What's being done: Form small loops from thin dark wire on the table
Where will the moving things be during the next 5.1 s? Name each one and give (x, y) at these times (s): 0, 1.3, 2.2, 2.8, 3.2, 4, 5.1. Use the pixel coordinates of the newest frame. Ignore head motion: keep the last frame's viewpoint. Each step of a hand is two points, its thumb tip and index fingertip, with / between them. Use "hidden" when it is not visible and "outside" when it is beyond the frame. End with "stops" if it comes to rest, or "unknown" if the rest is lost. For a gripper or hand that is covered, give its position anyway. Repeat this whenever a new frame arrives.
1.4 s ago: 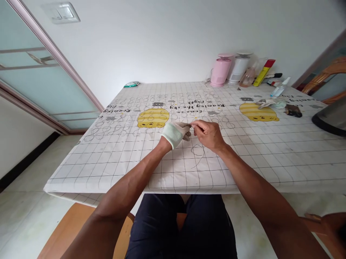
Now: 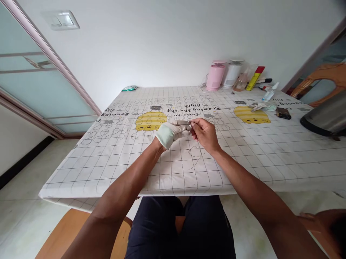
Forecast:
thin pale wire: (191, 123) (192, 122) (197, 120) (198, 121) (198, 120) (201, 118) (193, 131)
left hand: (191, 127)/(190, 124) (186, 129)/(189, 127) (182, 122)/(183, 126) (191, 125)/(185, 122) (186, 127)/(185, 120) (183, 122)/(187, 118) (184, 130)/(189, 130)
right hand: (191, 122)/(189, 126) (197, 117)/(192, 123) (195, 119)/(188, 122) (194, 120)/(186, 121) (197, 117)/(189, 121) (199, 115)/(192, 117) (202, 125)/(197, 131)

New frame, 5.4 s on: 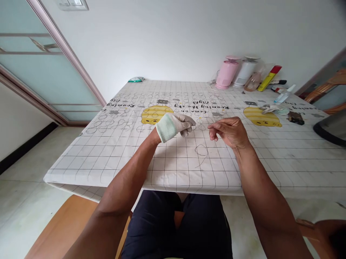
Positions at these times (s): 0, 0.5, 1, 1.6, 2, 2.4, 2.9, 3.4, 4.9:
thin pale wire: (204, 127) (202, 132) (205, 120) (204, 122) (204, 124) (200, 122) (203, 125) (203, 123) (199, 122)
left hand: (193, 124)/(195, 126) (191, 127)/(192, 128) (181, 100)/(185, 110) (201, 118)/(200, 123) (201, 120)/(200, 124) (196, 123)/(199, 128) (198, 127)/(198, 135) (198, 127)/(199, 132) (196, 128)/(200, 127)
right hand: (213, 125)/(208, 128) (210, 131)/(208, 135) (217, 116)/(213, 120) (210, 119)/(204, 123) (209, 120)/(204, 126) (200, 122)/(199, 117) (201, 125)/(198, 121) (202, 122)/(200, 118) (201, 123)/(195, 118)

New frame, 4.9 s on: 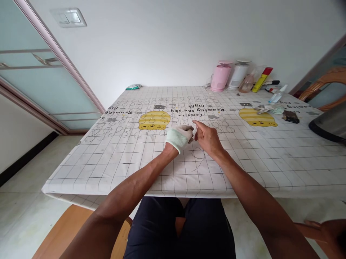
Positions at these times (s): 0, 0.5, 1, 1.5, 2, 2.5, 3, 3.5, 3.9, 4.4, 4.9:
right hand: (195, 126)/(190, 122) (195, 125)/(192, 120) (197, 125)/(191, 121) (194, 128)/(190, 133) (196, 128)/(188, 128) (196, 128)/(189, 127) (194, 128)/(192, 126) (195, 127)/(189, 128) (194, 127)/(190, 128) (194, 127)/(194, 132) (196, 128)/(201, 135)

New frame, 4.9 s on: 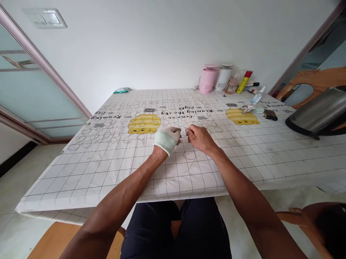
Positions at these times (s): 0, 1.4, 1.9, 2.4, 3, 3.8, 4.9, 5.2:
thin dark wire: (189, 159) (189, 159) (190, 157) (189, 152) (183, 143) (183, 147) (185, 143) (184, 143)
right hand: (186, 130)/(191, 137) (202, 143)/(205, 146) (190, 149)/(191, 151) (189, 140)/(188, 145) (187, 126)/(184, 132) (183, 133)/(188, 141) (186, 126)/(183, 128) (186, 127)/(182, 129)

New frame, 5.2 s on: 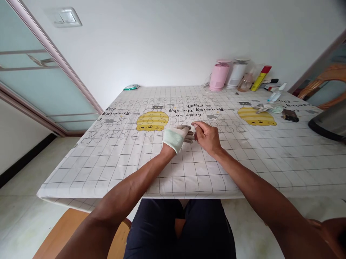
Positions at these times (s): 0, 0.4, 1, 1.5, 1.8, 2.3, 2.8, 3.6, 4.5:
thin pale wire: (194, 125) (198, 127) (197, 129) (198, 129) (191, 130) (193, 127) (190, 131) (188, 132) (193, 127)
left hand: (189, 128)/(193, 128) (186, 129)/(192, 131) (190, 131)/(192, 135) (188, 128)/(190, 133) (186, 130)/(187, 137) (188, 130)/(189, 137) (183, 128)/(185, 135) (184, 131)/(185, 135) (192, 131)/(192, 136)
right hand: (194, 125)/(190, 127) (191, 128)/(187, 131) (190, 128)/(190, 134) (189, 129)/(190, 135) (187, 130)/(187, 136) (195, 124)/(191, 130) (191, 129)/(190, 134) (187, 131)/(189, 138) (197, 123)/(192, 130)

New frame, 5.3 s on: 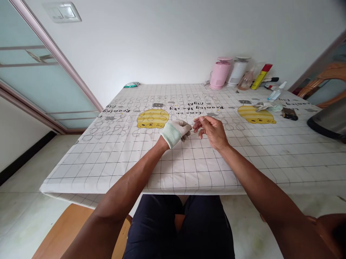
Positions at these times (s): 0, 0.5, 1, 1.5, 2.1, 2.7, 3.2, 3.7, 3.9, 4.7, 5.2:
right hand: (203, 117)/(195, 123) (196, 121)/(193, 123) (198, 121)/(194, 127) (191, 127)/(198, 135) (193, 127)/(192, 129) (190, 126)/(191, 131) (195, 123)/(193, 125) (198, 119)/(196, 124) (198, 121)/(197, 127) (203, 118)/(199, 126) (206, 115)/(199, 120)

